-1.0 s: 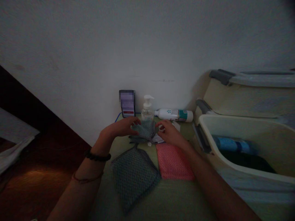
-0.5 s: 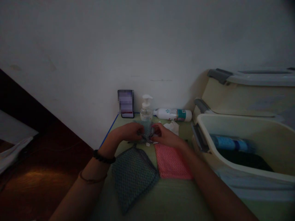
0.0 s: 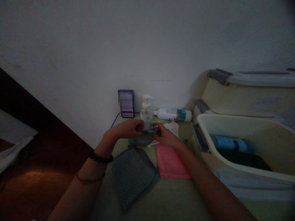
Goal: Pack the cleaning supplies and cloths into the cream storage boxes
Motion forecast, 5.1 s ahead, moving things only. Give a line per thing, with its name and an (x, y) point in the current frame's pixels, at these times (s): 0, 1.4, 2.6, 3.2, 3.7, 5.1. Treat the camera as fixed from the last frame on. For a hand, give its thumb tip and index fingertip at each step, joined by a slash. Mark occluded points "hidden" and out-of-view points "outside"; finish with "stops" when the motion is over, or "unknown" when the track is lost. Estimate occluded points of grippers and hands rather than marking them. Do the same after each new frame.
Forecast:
green textured cloth: (144, 137) (146, 124) (164, 114) (173, 99) (169, 106) (184, 116)
left hand: (142, 134)/(141, 133) (137, 122)/(137, 119) (150, 118)/(148, 96) (147, 118)/(150, 90) (146, 112)/(151, 96) (167, 131)/(169, 105)
right hand: (150, 137)/(151, 126) (151, 121)/(155, 105) (176, 119)/(169, 102) (193, 100)/(188, 84) (183, 109)/(180, 91) (199, 116)/(190, 91)

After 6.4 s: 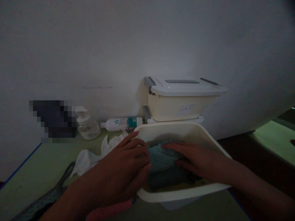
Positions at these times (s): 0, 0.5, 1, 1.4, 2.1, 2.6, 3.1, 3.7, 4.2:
green textured cloth: (165, 163) (167, 161) (166, 162) (166, 162) (165, 162) (168, 165) (144, 192) stops
green textured cloth with loop: (41, 206) (41, 206) (41, 206) (41, 206) (41, 206) (41, 206) (41, 206) outside (75, 187)
left hand: (149, 168)/(150, 176) (148, 164)/(146, 174) (146, 162)/(144, 174) (146, 162)/(144, 173) (147, 162)/(145, 174) (148, 161)/(152, 161) (78, 188)/(87, 184) (55, 206)/(58, 198) (82, 162)/(89, 153)
right hand: (178, 162)/(163, 149) (176, 152)/(173, 151) (179, 164)/(172, 159) (180, 161)/(174, 161) (177, 169)/(170, 165) (176, 154)/(169, 150) (134, 163)/(129, 162) (76, 204)/(72, 200) (89, 191)/(89, 189)

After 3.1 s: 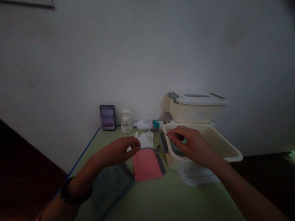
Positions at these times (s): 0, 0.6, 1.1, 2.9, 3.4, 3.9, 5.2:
green textured cloth with loop: (110, 187) (111, 187) (121, 157) (148, 125) (141, 132) (148, 127) (140, 116)
left hand: (138, 149)/(139, 151) (117, 164)/(117, 161) (130, 142)/(132, 138) (111, 121)/(117, 113) (117, 112)/(119, 110) (110, 109)/(108, 100) (116, 123)/(116, 111)
right hand: (171, 136)/(166, 138) (134, 161)/(129, 160) (136, 159)/(134, 159) unknown

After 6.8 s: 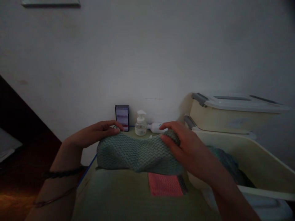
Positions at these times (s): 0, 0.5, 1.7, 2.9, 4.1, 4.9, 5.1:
green textured cloth with loop: (138, 153) (134, 162) (134, 162) (163, 138) (160, 134) (143, 159) (146, 165)
left hand: (120, 131)/(124, 132) (126, 142)/(126, 137) (135, 152)/(134, 149) (131, 117)/(127, 115) (131, 114)/(130, 115) (145, 139)/(146, 135) (151, 152)/(147, 142)
right hand: (165, 137)/(159, 130) (154, 154)/(147, 145) (146, 163)/(148, 151) (191, 119)/(191, 122) (189, 118)/(191, 123) (170, 160)/(167, 130) (163, 145)/(162, 143)

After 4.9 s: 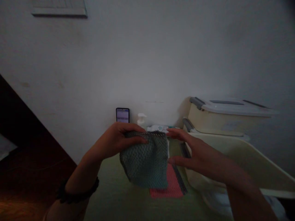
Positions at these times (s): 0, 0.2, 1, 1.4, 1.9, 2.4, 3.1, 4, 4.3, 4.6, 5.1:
green textured cloth with loop: (146, 160) (148, 165) (166, 149) (153, 151) (161, 141) (162, 143) (158, 136) (155, 135) (155, 135) (155, 137) (148, 138)
left hand: (147, 141)/(148, 137) (153, 153)/(149, 144) (152, 151)/(152, 119) (150, 130)/(152, 115) (146, 139)/(149, 118) (147, 139)/(150, 118) (144, 133)/(147, 125) (141, 117)/(142, 118) (142, 117)/(142, 120) (143, 118)/(143, 120) (140, 123)/(138, 121)
right hand: (170, 160)/(167, 132) (164, 146)/(163, 145) (184, 123)/(181, 128) (193, 117)/(187, 111) (177, 132)/(171, 119) (176, 136)/(177, 114) (177, 136)/(172, 125) (170, 129)/(175, 135) (172, 127)/(178, 125) (172, 129)/(170, 135) (167, 141)/(165, 144)

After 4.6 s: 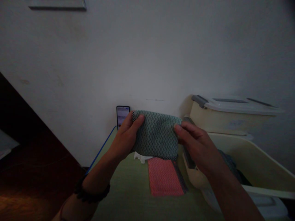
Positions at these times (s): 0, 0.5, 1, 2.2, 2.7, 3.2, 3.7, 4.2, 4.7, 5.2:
green textured cloth with loop: (156, 135) (149, 137) (158, 136) (179, 142) (244, 151) (239, 162) (166, 152) stops
open cream storage box: (237, 167) (237, 167) (237, 167) (237, 167) (237, 167) (237, 167) (237, 167) (193, 158) (157, 152) (156, 153)
left hand: (144, 116)/(144, 118) (141, 120)/(139, 118) (146, 127)/(141, 121) (168, 139)/(165, 139) (207, 146)/(205, 145) (204, 147)/(207, 147) (198, 145)/(190, 141) (150, 125)/(151, 120) (131, 129)/(134, 129) (130, 134)/(135, 133)
right hand: (174, 127)/(172, 134) (169, 139)/(166, 143) (174, 135)/(178, 121) (193, 132)/(188, 134) (245, 140)/(237, 137) (247, 161)/(231, 151) (254, 152)/(245, 152) (221, 138)/(210, 139) (182, 133)/(179, 140) (187, 141)/(178, 141)

